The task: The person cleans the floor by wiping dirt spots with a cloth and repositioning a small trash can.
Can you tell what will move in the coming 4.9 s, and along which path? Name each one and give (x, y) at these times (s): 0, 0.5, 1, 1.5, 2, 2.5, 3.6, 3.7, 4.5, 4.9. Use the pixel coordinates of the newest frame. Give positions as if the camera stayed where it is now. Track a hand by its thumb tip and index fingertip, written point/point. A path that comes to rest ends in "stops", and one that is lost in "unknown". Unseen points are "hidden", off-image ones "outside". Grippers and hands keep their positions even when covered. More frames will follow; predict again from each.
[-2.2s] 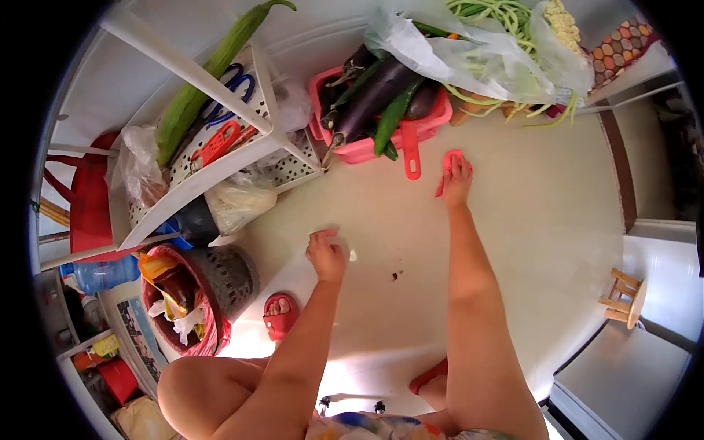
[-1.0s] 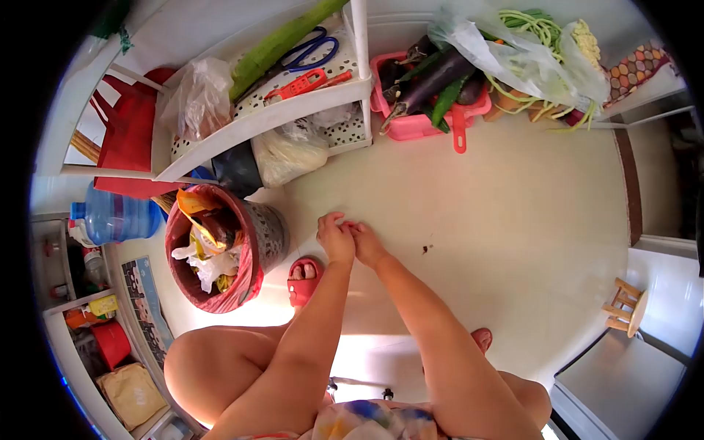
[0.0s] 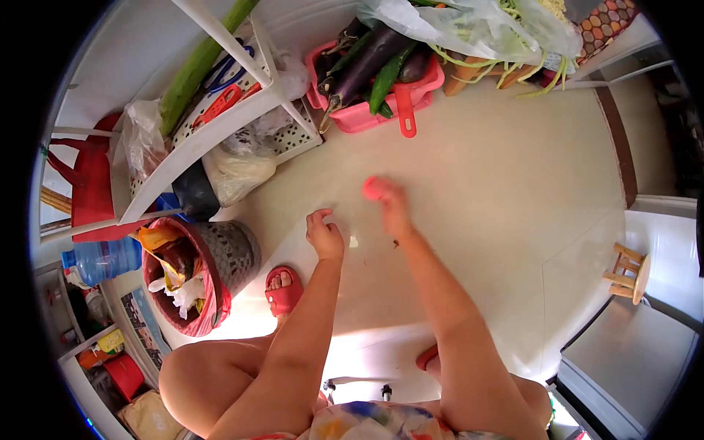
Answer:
pink cleaning cloth: (374, 188) (337, 215) (487, 208) (376, 230) (378, 242) (395, 244) (395, 244) (395, 244) (395, 244) (390, 233)
small trash can with red liner: (198, 273) (198, 273) (198, 273) (198, 273) (198, 273) (198, 273) (425, 232) (473, 214) (527, 157) (527, 157)
left hand: (327, 226)/(327, 213) (322, 220)/(322, 208) (364, 232)/(368, 219) (360, 241)/(365, 229) (351, 269)/(344, 263) (266, 292)/(268, 288) (371, 284)/(377, 285) (383, 292)/(390, 295) (384, 249)/(387, 242) (330, 273)/(330, 257)
right hand: (378, 199)/(377, 184) (338, 224)/(329, 212) (495, 216)/(498, 206) (391, 257)/(386, 241) (383, 294)/(375, 286) (224, 305)/(232, 292) (457, 297)/(452, 289) (490, 284)/(485, 280) (504, 218)/(501, 219) (379, 262)/(379, 253)

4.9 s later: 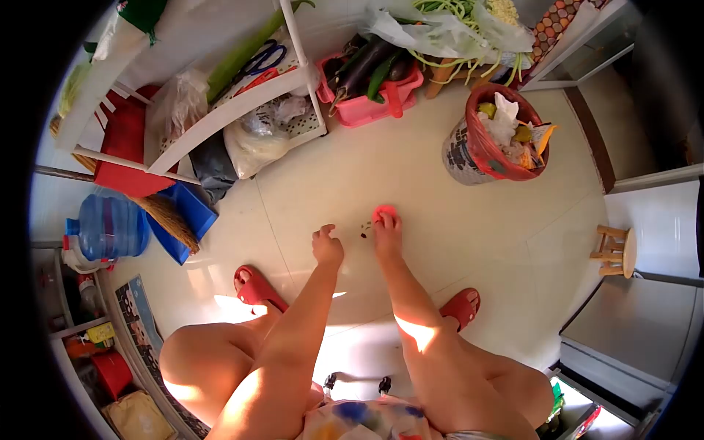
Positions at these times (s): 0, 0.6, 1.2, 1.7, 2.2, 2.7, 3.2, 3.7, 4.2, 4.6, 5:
pink cleaning cloth: (384, 214) (425, 226) (430, 196) (396, 216) (349, 226) (356, 242) (511, 161) (538, 129) (536, 139) (414, 210) (548, 150)
left hand: (332, 241)/(331, 227) (315, 236)/(315, 213) (302, 240)/(304, 218) (319, 237)/(324, 217) (318, 234)/(322, 220) (313, 230)/(316, 212) (415, 185)/(422, 164) (434, 178)/(442, 160) (424, 188)/(431, 171) (363, 219)/(369, 205) (385, 198)/(391, 186)
right hand: (375, 230)/(375, 221) (417, 236)/(421, 218) (420, 196)/(420, 184) (384, 217)/(384, 203) (345, 227)/(346, 206) (349, 241)/(348, 233) (519, 153)/(521, 140) (550, 133)/(550, 110) (553, 145)/(559, 125) (423, 207)/(420, 195) (556, 151)/(569, 143)

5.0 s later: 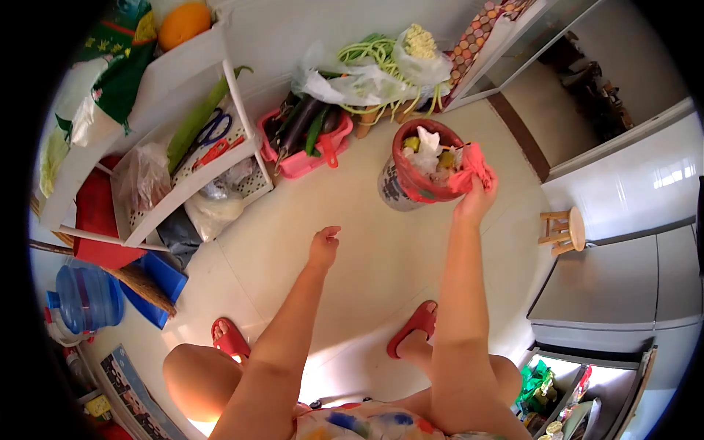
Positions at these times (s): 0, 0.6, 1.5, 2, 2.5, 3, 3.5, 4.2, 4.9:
pink cleaning cloth: (470, 169) (457, 166) (349, 240) (337, 251) (365, 262) (417, 268) (472, 254) (478, 209) (419, 250)
left hand: (335, 240)/(338, 229) (381, 213)/(382, 204) (326, 237)/(336, 236) (318, 251)/(326, 239) (350, 243)/(366, 241) (365, 265)/(356, 257) (423, 266)/(417, 247) (417, 265)/(422, 252) (340, 275)/(346, 256)
right hand: (473, 173)/(484, 164) (463, 179)/(465, 167) (375, 229)/(368, 226) (364, 243)/(352, 240) (377, 267)/(369, 257) (425, 261)/(422, 256) (480, 249)/(479, 251) (474, 213)/(480, 204) (428, 252)/(426, 245)

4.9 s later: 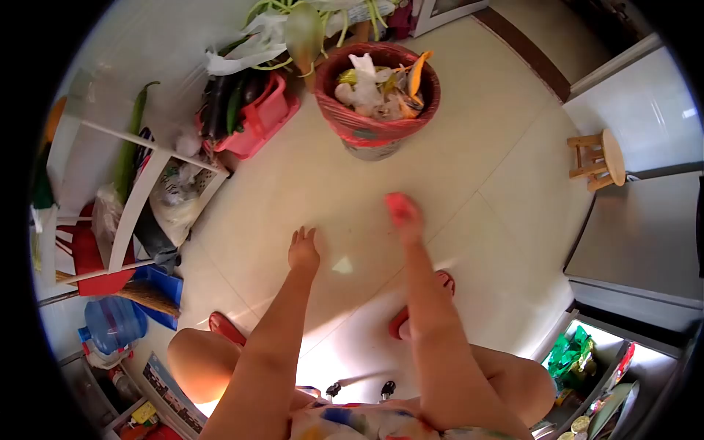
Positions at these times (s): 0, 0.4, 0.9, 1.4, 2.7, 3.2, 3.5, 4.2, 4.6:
pink cleaning cloth: (397, 206) (380, 218) (373, 215) (293, 229) (359, 216) (324, 189) (258, 226) (282, 185) (284, 194)
left hand: (308, 251)/(312, 228) (283, 278)/(273, 249) (262, 267)/(257, 242) (266, 230)/(267, 222) (307, 208)/(293, 182) (268, 265)/(248, 232) stops
right hand: (408, 206)/(405, 198) (374, 229)/(377, 213) (382, 210)/(374, 202) (301, 226)/(294, 216) (368, 209)/(364, 196) (318, 202)/(314, 188) (261, 235)/(255, 228) (286, 185)/(285, 185) (287, 191)/(287, 192)

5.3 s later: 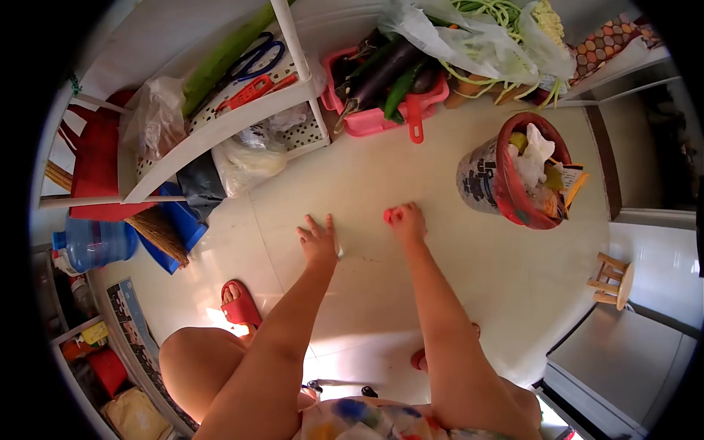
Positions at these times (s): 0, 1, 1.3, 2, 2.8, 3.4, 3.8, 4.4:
pink cleaning cloth: (391, 216) (398, 185) (398, 197) (386, 197) (389, 234) (387, 240) (429, 220) (395, 160)
right hand: (397, 216)/(396, 218) (403, 186)/(402, 186) (403, 201)/(403, 202) (388, 199)/(389, 202) (387, 232)/(399, 201) (385, 236)/(398, 202) (431, 216)/(440, 204) (374, 172)/(386, 152)

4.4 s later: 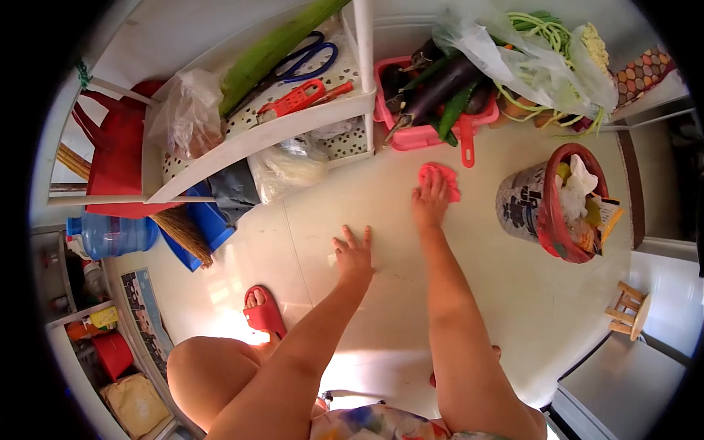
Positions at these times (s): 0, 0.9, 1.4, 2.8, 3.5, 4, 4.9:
pink cleaning cloth: (439, 179) (303, 212) (329, 275) (452, 280) (389, 230) (384, 225) (406, 228)
left hand: (373, 269)/(366, 228) (285, 242)/(287, 233) (308, 276)/(312, 266) (310, 276)/(307, 251) (320, 274)/(301, 233) stops
right hand: (416, 189)/(430, 170) (300, 237)/(292, 223) (328, 280)/(321, 270) (443, 275)/(461, 270) (395, 236)/(395, 223) (385, 235)/(384, 221) (410, 238)/(411, 234)

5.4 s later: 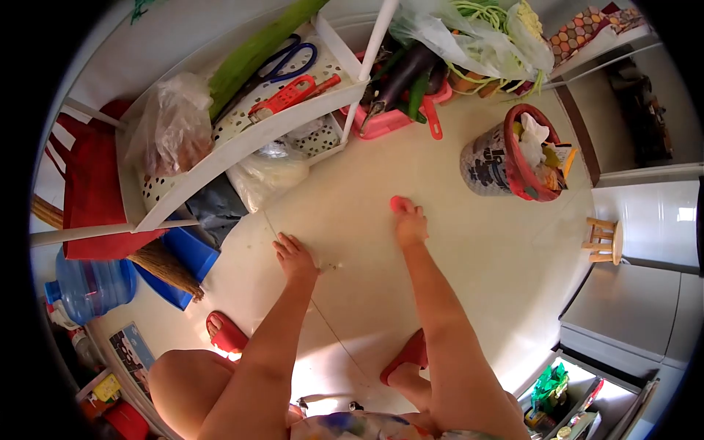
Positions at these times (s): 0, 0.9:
pink cleaning cloth: (400, 206) (348, 179)
right hand: (400, 218)/(399, 209) (340, 189)/(336, 175)

